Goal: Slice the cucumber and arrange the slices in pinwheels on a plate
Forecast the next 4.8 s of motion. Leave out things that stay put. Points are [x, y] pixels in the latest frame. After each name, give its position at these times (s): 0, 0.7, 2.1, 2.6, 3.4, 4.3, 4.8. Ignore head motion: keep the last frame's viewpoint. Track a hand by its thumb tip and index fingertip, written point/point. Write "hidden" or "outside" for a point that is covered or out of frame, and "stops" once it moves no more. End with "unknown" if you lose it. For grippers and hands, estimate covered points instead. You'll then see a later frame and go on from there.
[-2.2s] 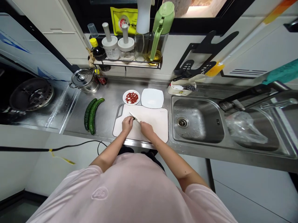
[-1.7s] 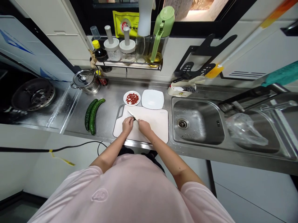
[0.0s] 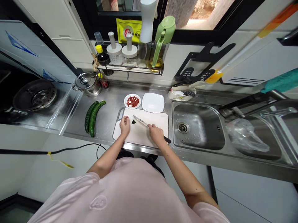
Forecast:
kitchen knife with black handle: [145, 125] [150, 128] [151, 125] [149, 124] [148, 126] [140, 129] [139, 128]
thin round cucumber slice: [142, 121] [142, 125] [127, 112] stops
left hand: [128, 119]/[129, 117] [141, 124]/[141, 122] [128, 114]/[128, 113] [132, 123]/[133, 121] [135, 125]/[134, 122] [134, 124]/[134, 125] [133, 124]/[134, 126]
right hand: [152, 129]/[149, 128] [155, 131]/[151, 126] [157, 131]/[155, 128] [154, 131]/[153, 128] [151, 132]/[150, 130] [145, 134]/[144, 133] [145, 135]/[143, 133]

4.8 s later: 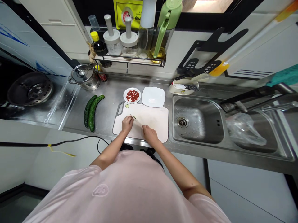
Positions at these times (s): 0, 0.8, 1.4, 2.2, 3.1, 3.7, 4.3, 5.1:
kitchen knife with black handle: [139, 123] [138, 123] [137, 120] [136, 119] [134, 118] stops
right hand: [145, 130]/[143, 128] [146, 130]/[143, 129] [144, 128]/[141, 127] [142, 126]/[140, 125] [141, 125]/[138, 124] stops

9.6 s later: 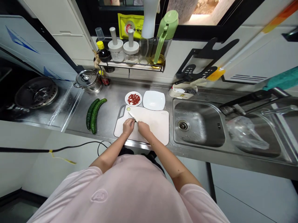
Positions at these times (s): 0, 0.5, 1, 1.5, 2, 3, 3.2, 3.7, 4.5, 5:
kitchen knife with black handle: [135, 120] [137, 122] [135, 119] [136, 120] [138, 122] [140, 125] [141, 125] [147, 123] [149, 125] [152, 128]
thin round cucumber slice: hidden hidden hidden hidden hidden hidden hidden [143, 121] [143, 122] [133, 114]
left hand: [134, 121]/[135, 122] [134, 121]/[135, 122] [134, 121]/[135, 122] [134, 121]/[135, 122] [134, 121]/[135, 122] [134, 121]/[135, 122] [134, 121]/[135, 121] [133, 120]/[134, 120] [144, 123]/[144, 121] [132, 114]/[132, 114]
right hand: [141, 125]/[139, 125] [143, 128]/[141, 128] [140, 125]/[139, 125] [141, 126]/[140, 126] [144, 129]/[142, 129] [147, 132]/[145, 131] [149, 132]/[146, 131] [154, 127]/[151, 126] [154, 127]/[151, 122] [158, 131]/[156, 126]

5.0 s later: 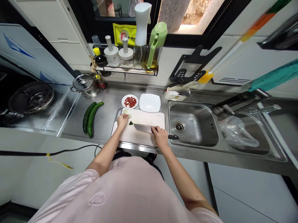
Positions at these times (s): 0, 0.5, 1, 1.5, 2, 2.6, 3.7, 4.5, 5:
kitchen knife with black handle: [149, 129] [148, 129] [148, 128] [148, 127] [150, 124] [146, 124] [138, 128] stops
left hand: [129, 116]/[128, 116] [126, 113]/[126, 111] [125, 112]/[126, 111] [125, 112]/[125, 110] [128, 121]/[128, 120] [132, 125]/[132, 122] [131, 125]/[133, 125] stops
right hand: [155, 132]/[152, 127] [155, 132]/[152, 127] [154, 132]/[152, 127] [155, 132]/[153, 127] [155, 131]/[153, 127] [150, 131]/[149, 129] [142, 134]/[141, 134] stops

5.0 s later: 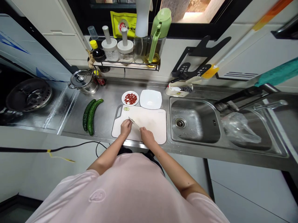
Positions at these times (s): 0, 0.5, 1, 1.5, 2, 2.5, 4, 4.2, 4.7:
kitchen knife with black handle: [136, 125] [136, 124] stops
right hand: [145, 133]/[141, 132] [144, 132]/[141, 131] [142, 130]/[139, 130] [141, 130]/[138, 130] [140, 129]/[137, 128] [139, 128]/[137, 128] [140, 128]/[137, 128] [139, 127]/[136, 127] [140, 129]/[138, 129]

